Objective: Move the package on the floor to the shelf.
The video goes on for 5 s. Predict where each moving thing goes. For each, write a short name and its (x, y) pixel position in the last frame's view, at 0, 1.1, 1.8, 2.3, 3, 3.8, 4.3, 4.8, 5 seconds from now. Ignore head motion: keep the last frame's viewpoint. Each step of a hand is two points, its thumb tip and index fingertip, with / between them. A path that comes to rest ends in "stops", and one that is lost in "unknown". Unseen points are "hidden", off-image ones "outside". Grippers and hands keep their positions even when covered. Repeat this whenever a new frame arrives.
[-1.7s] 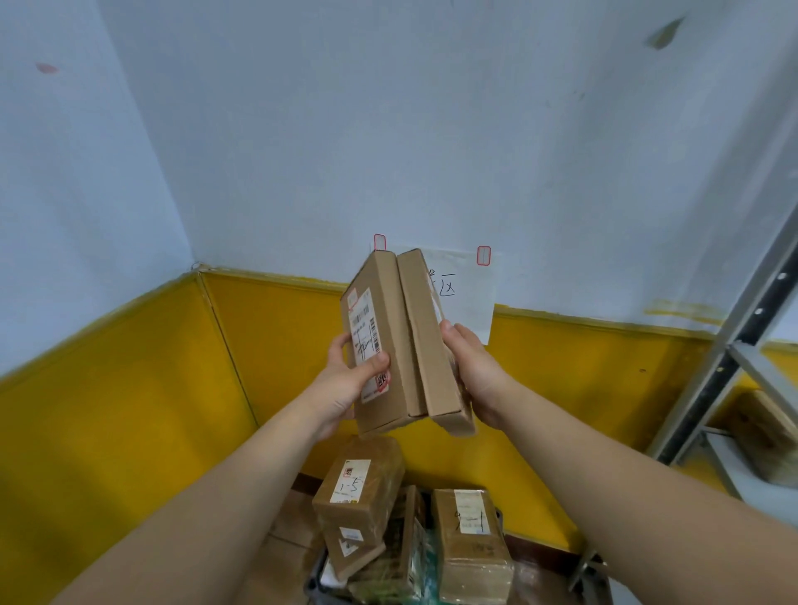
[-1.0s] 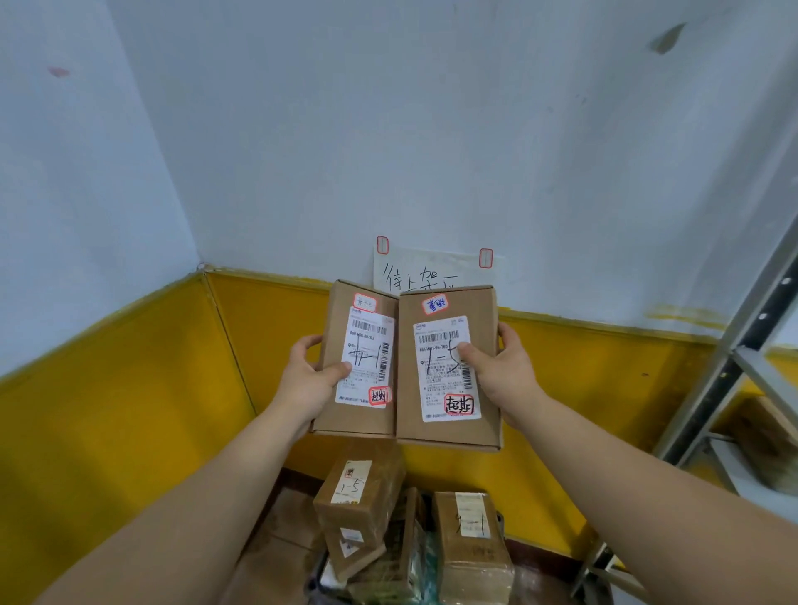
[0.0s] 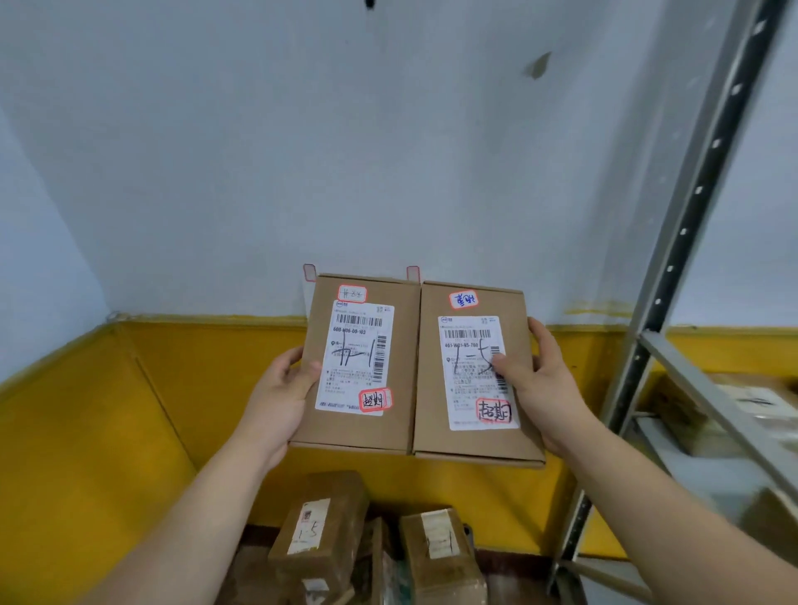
flat cardboard box marked 1-4: (359, 365) (575, 493) outside outside outside outside outside outside outside
flat cardboard box marked 1-5: (478, 372) outside outside hidden hidden outside outside outside outside
left hand: (322, 359)/(313, 341) (602, 561)/(560, 466) outside outside outside outside outside outside outside
right hand: (492, 358)/(520, 319) outside unknown

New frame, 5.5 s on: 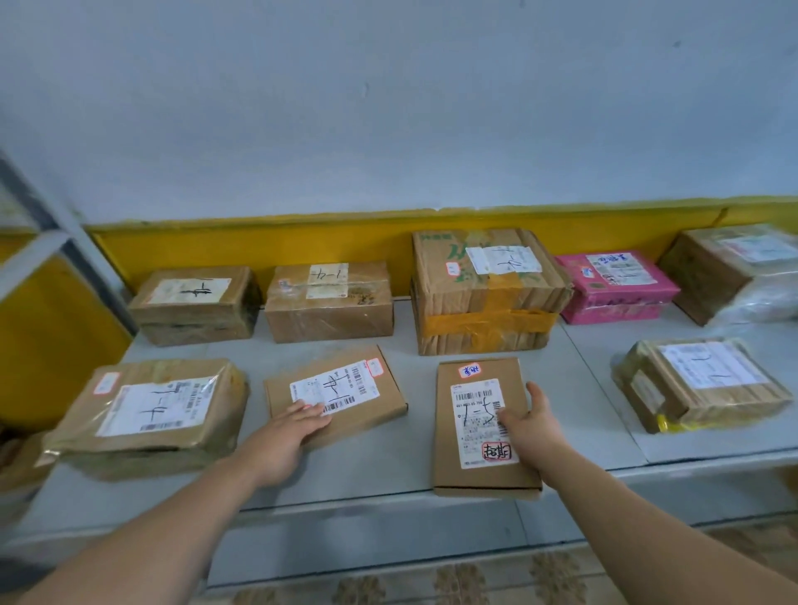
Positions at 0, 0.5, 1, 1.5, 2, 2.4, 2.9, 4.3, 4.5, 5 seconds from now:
flat cardboard box marked 1-4: (337, 395) (341, 408) (340, 416) (338, 418) (320, 404) stops
flat cardboard box marked 1-5: (484, 425) (470, 416) (469, 412) (478, 396) (538, 366) (664, 388) outside outside outside outside
left hand: (293, 438)/(329, 405) (381, 420)/(347, 370) (372, 439)/(351, 379) (377, 425)/(352, 376) (504, 372)/(482, 359) (621, 383)/(604, 372) outside (773, 363)/(730, 325) (761, 363)/(728, 326) (753, 365)/(726, 328)
right hand: (498, 410)/(526, 380) (485, 403)/(508, 375) (485, 399)/(507, 372) (499, 381)/(520, 356) (570, 355)/(593, 328) (714, 384)/(754, 361) outside outside outside (773, 366)/(761, 338)

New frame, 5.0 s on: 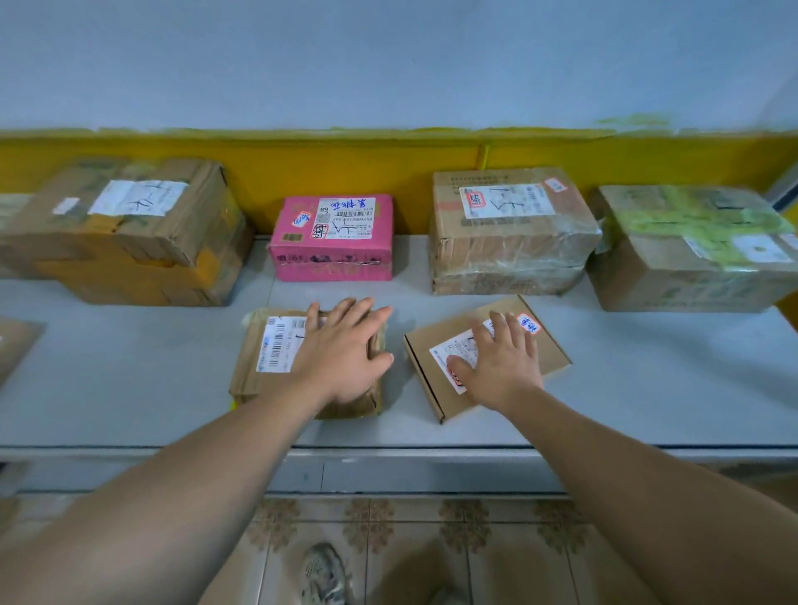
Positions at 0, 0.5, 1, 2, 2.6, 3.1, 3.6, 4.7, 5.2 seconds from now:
flat cardboard box marked 1-5: (486, 357) (499, 378) (499, 386) (500, 388) (475, 437) hidden hidden hidden hidden
left hand: (390, 348)/(390, 300) (389, 348)/(391, 299) (384, 349)/(385, 301) (395, 357)/(388, 303) (194, 422)/(199, 334) outside outside outside outside
right hand: (451, 350)/(474, 314) (443, 348)/(468, 322) (448, 367)/(473, 330) (454, 355)/(479, 321) (271, 304)/(316, 255) outside outside outside outside

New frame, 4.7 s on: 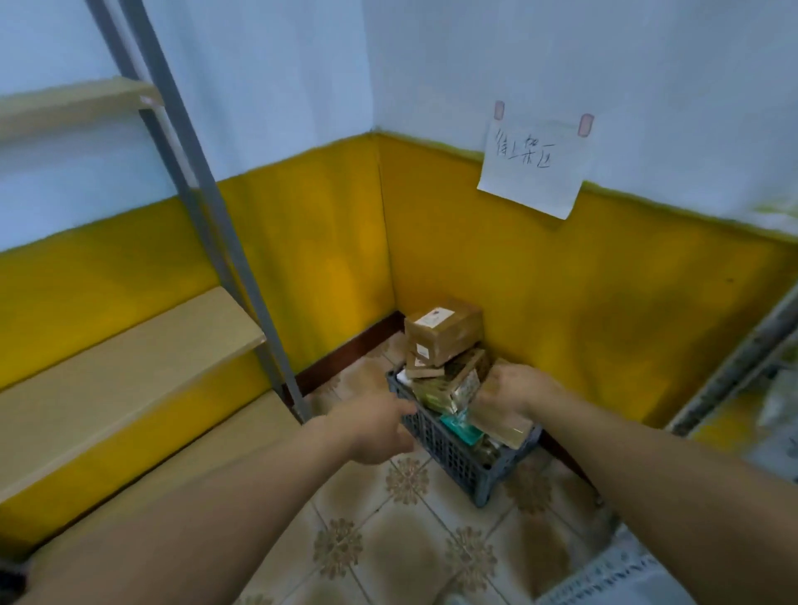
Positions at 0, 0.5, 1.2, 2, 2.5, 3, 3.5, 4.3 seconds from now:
tape-wrapped box marked 1-6: (503, 414) (503, 414) (509, 411) (501, 420) (514, 328) (522, 256) (509, 188) (501, 230)
left hand: (418, 439)/(415, 402) (446, 338)/(451, 328) (478, 374)/(475, 376) (482, 382)/(481, 378) (462, 274)/(470, 271) (454, 203)/(450, 184) (433, 186)/(417, 152) (368, 156)/(373, 131)
right hand: (486, 393)/(491, 386) (515, 347)/(531, 353) (519, 385)/(529, 390) (513, 376)/(523, 379) (506, 279)/(538, 285) (539, 217)/(564, 224) (511, 180)/(557, 176) (466, 197)/(530, 203)

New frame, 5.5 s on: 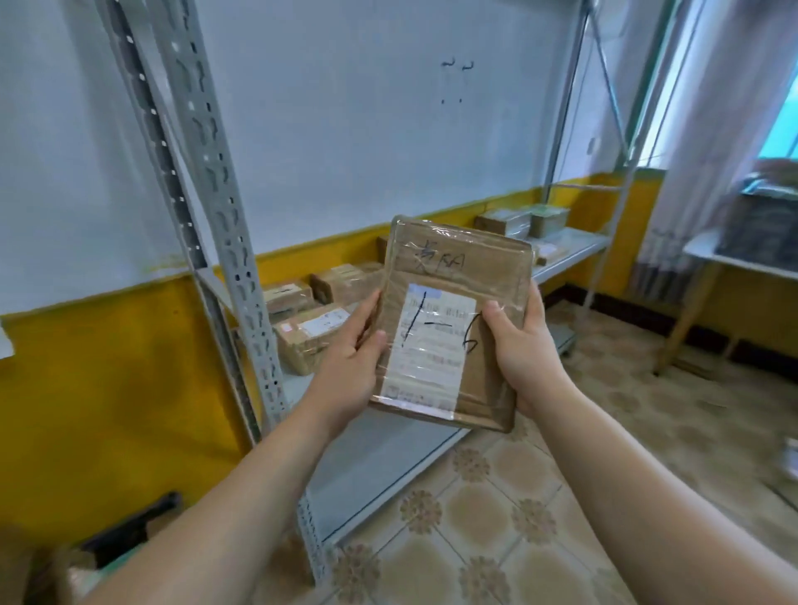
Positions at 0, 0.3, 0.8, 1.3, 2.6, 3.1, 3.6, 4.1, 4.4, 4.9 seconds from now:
tape-wrapped box marked 1-6: (451, 323) (532, 304) (578, 259) (594, 264) (422, 390) (398, 441) (384, 446) (384, 448) (372, 445) (354, 440)
left hand: (383, 327)/(387, 285) (478, 327)/(475, 280) (546, 284)/(540, 251) (559, 286)/(549, 263) (412, 428)/(393, 417) (392, 460)/(368, 451) (371, 459)/(353, 440) (341, 464)/(333, 468) (345, 491)/(326, 486) (347, 489)/(323, 484)
right hand: (488, 296)/(524, 270) (566, 291)/(599, 271) (612, 264)/(643, 250) (602, 268)/(616, 258) (423, 404)/(426, 387) (392, 444)/(393, 426) (381, 442)/(387, 420) (390, 453)/(374, 439) (373, 449)/(361, 437) (349, 452)/(343, 432)

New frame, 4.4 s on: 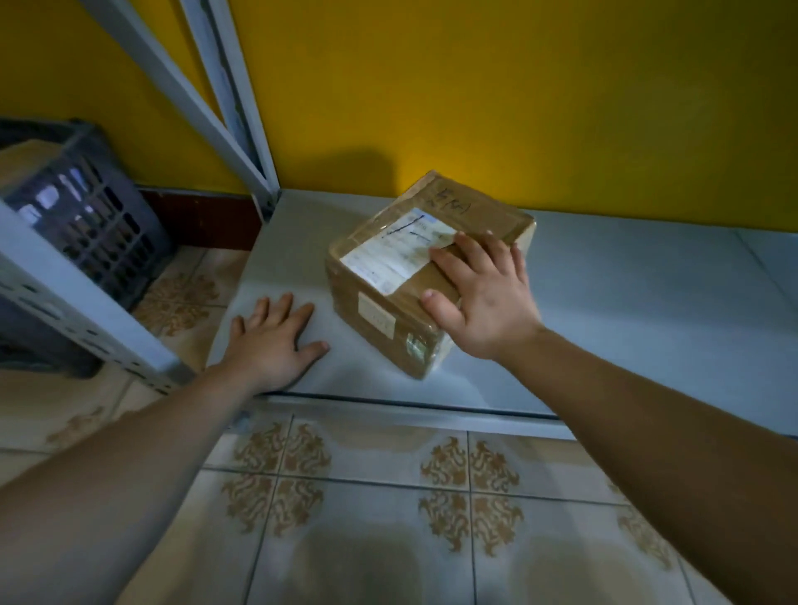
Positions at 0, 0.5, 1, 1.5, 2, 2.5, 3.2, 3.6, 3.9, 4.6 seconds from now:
tape-wrapped box marked 1-6: (426, 271) (400, 231) (371, 204) (345, 185) (343, 186) (263, 70) (263, 70) (263, 70) (263, 70) hidden
left hand: (327, 336)/(309, 298) (329, 335)/(308, 291) (325, 334)/(306, 290) (325, 335)/(306, 290) (329, 336)/(308, 293) (280, 358)/(269, 291) unknown
right hand: (427, 287)/(431, 247) (371, 253)/(405, 210) (364, 219)/(388, 180) (331, 192)/(357, 164) (331, 204)/(350, 160) (340, 271)/(361, 216) unknown

